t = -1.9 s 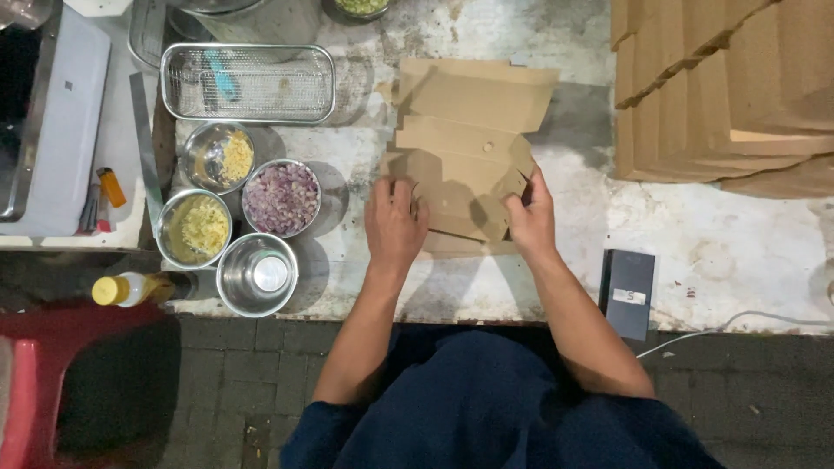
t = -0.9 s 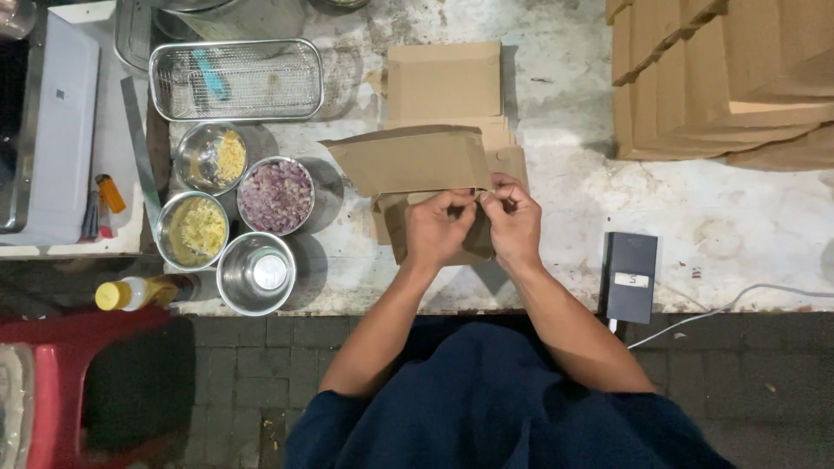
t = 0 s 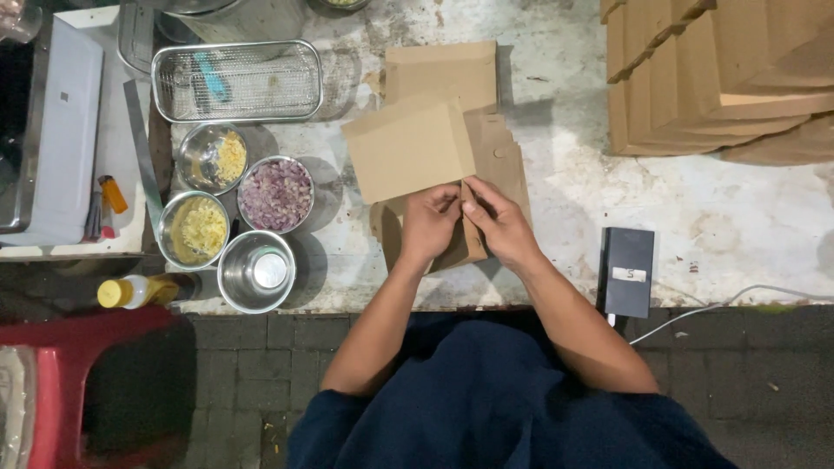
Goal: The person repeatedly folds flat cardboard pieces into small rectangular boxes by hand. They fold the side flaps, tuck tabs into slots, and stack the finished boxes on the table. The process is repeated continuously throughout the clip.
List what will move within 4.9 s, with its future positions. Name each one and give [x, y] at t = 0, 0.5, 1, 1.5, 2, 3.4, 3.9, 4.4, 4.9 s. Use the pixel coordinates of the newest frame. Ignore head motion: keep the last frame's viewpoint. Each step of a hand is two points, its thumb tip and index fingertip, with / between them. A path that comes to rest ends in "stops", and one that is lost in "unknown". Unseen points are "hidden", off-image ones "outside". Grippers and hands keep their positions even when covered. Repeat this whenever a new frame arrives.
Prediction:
brown cardboard box: [420, 180] [483, 173] [511, 187] [568, 192] [540, 213] [492, 199] [500, 175] [465, 165] [449, 169]
left hand: [465, 201]/[472, 192] [435, 190]/[409, 161] [483, 215]/[448, 188] [459, 208]/[463, 202] [484, 201]/[480, 198] [421, 183]/[436, 160] [448, 163]/[411, 127] [492, 193]/[486, 190] [487, 201]/[487, 201]
right hand: [466, 203]/[467, 180] [526, 180]/[526, 168] [483, 237]/[482, 196] [503, 183]/[517, 181] [513, 206]/[500, 202] [569, 183]/[547, 148] [537, 188]/[575, 167] [511, 205]/[513, 198] [502, 204]/[508, 201]

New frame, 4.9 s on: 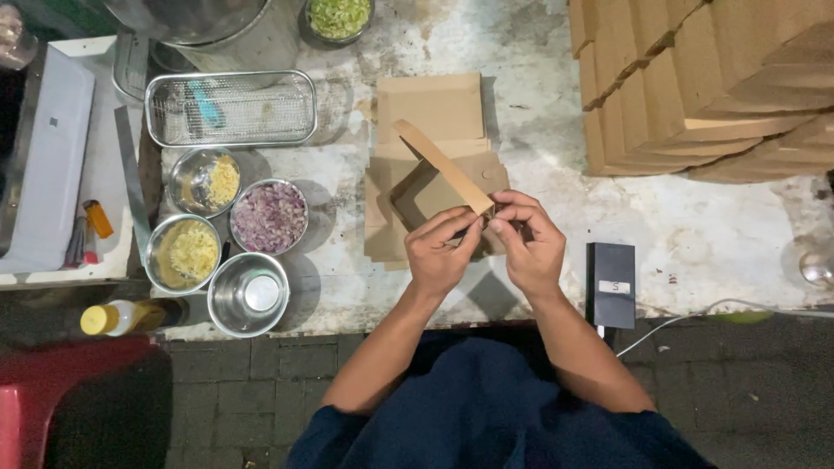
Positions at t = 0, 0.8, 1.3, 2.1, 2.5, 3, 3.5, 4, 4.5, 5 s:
brown cardboard box: [443, 186] [429, 190] [447, 205] [482, 158] [486, 165] [513, 189] [537, 177] [525, 184] [437, 179] [417, 174]
left hand: [480, 216]/[481, 216] [469, 229]/[471, 217] [488, 231]/[503, 227] [468, 202]/[474, 205] [456, 215]/[449, 206] [461, 207]/[463, 201] [507, 196]/[513, 190] [513, 204]/[508, 203] [374, 192]/[352, 179] [382, 211]/[372, 189]
right hand: [494, 219]/[500, 216] [481, 224]/[490, 222] [483, 232]/[495, 209] [497, 221]/[495, 196] [481, 203]/[484, 198] [495, 211]/[494, 219] [520, 204]/[520, 198] [505, 232]/[505, 203] [498, 219]/[520, 197] [450, 224]/[475, 178]

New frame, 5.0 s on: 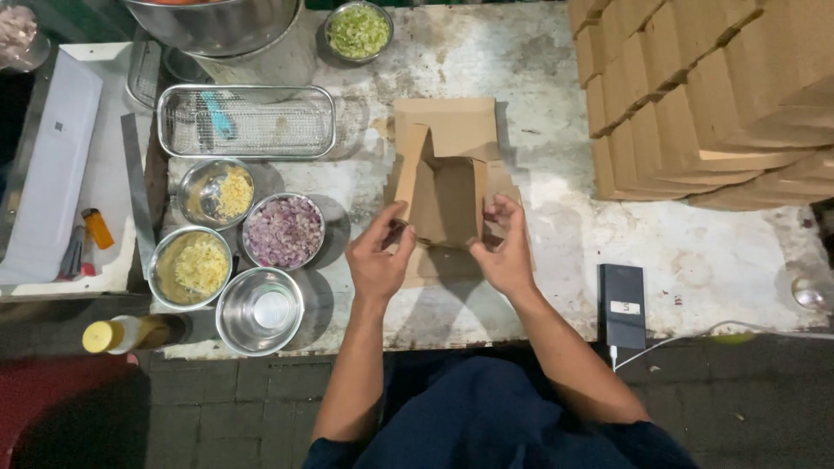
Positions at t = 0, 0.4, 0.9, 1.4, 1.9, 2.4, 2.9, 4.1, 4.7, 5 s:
brown cardboard box: [443, 193] [443, 206] [470, 206] outside outside hidden hidden hidden hidden hidden
brown cardboard box: [450, 141] [450, 141] [450, 141] [450, 141] [450, 141] [450, 141] [447, 188] [454, 174] [443, 187] [440, 192]
left hand: [409, 229]/[400, 206] [435, 252]/[426, 232] [482, 257]/[457, 237] outside outside outside [490, 272]/[494, 243] [516, 262]/[510, 258] [481, 265]/[483, 268] [481, 263]/[479, 256]
right hand: [472, 242]/[497, 199] [444, 264]/[444, 223] [485, 267]/[495, 214] [522, 317]/[512, 307] [538, 275]/[532, 267] [515, 319]/[510, 317] [530, 250]/[529, 229] [524, 215]/[522, 213] [499, 245]/[504, 249] [496, 251]/[500, 256]

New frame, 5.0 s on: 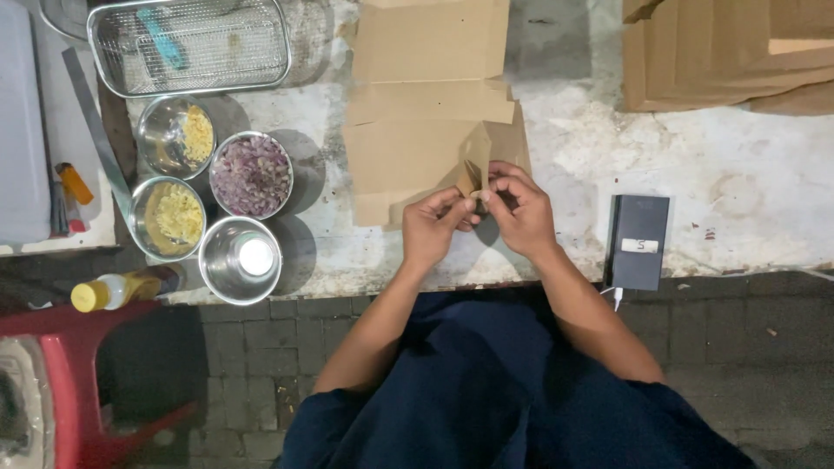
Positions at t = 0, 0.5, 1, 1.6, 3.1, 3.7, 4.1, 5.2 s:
brown cardboard box: [427, 115] [423, 113] [446, 102] [445, 95] [477, 103] [410, 96] [431, 104] [441, 155]
left hand: [471, 203]/[469, 194] [476, 196]/[473, 181] [477, 181]/[472, 165] [431, 184]/[436, 181] [469, 210]/[470, 209] [458, 201]/[437, 211] [398, 189]/[398, 190] [470, 154]/[473, 141]
right hand: [484, 191]/[488, 196] [478, 195]/[477, 197] [489, 188]/[506, 179] [470, 212]/[466, 189] [473, 192]/[465, 180] [465, 197]/[442, 187] [508, 165]/[563, 138] [509, 163]/[504, 174]

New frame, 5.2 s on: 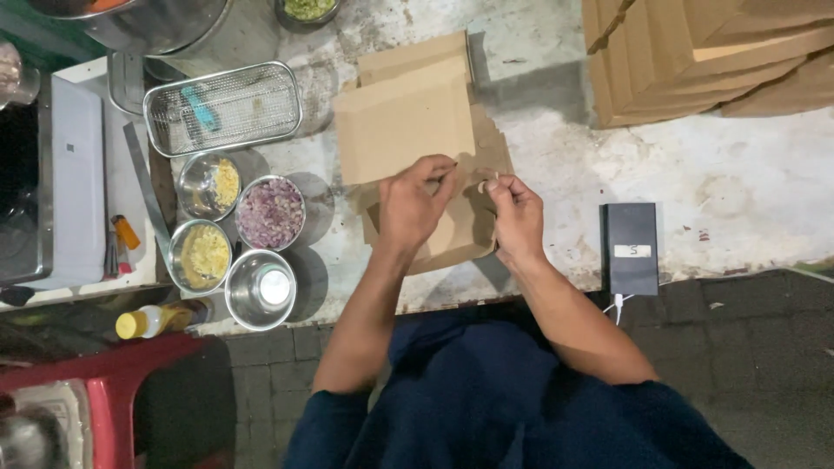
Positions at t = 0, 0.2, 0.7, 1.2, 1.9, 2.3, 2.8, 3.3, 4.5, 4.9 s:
brown cardboard box: [420, 172] [402, 171] [382, 194] [359, 214] [411, 176] [478, 146] [462, 169] [496, 189] [497, 206] [467, 217]
left hand: [453, 174]/[454, 162] [456, 189]/[454, 179] [441, 207]/[436, 198] [416, 211]/[402, 201] [441, 216]/[440, 197] [407, 183]/[360, 156] [458, 206]/[423, 179] [433, 208]/[428, 207] [441, 204]/[436, 208] [399, 189]/[423, 172]
right hand: [492, 181]/[489, 191] [477, 181]/[476, 189] [456, 198]/[460, 200] [437, 199]/[433, 210] [439, 202]/[442, 201] [522, 178]/[507, 184] [481, 213]/[480, 199] [475, 188]/[476, 191] [516, 193]/[536, 179] [510, 201]/[554, 133]

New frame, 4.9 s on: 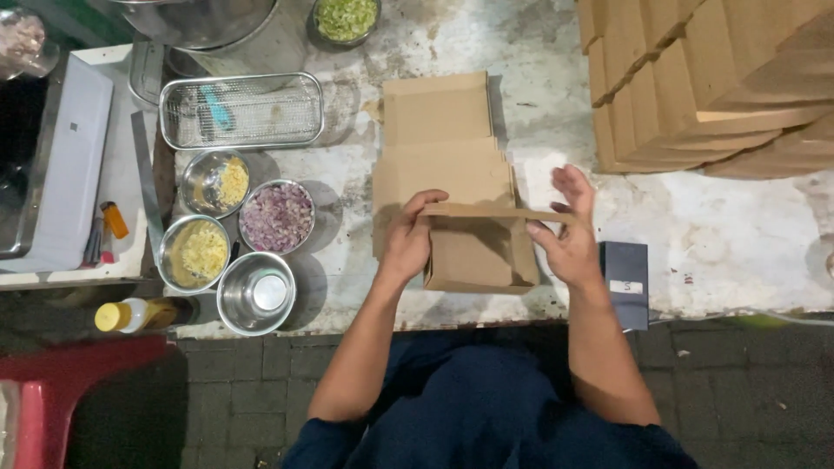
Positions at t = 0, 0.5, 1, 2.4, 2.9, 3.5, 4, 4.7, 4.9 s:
brown cardboard box: [485, 237] [486, 237] [455, 194] [437, 191] [452, 190] [466, 160] [476, 165] [471, 172] [466, 174]
left hand: [423, 202]/[448, 189] [439, 205]/[438, 232] [527, 232]/[491, 213] [473, 218]/[473, 218] [470, 206]/[479, 200] [451, 190]/[448, 176] [462, 208]/[460, 200] [473, 208]/[473, 201] [472, 209]/[470, 206]
right hand: [525, 226]/[572, 168] [529, 208]/[523, 208] [512, 226]/[518, 223] [483, 221]/[489, 217] [502, 210]/[505, 195] [498, 200]/[498, 183] [491, 202]/[482, 208] [489, 204]/[482, 207] [479, 210]/[479, 205]

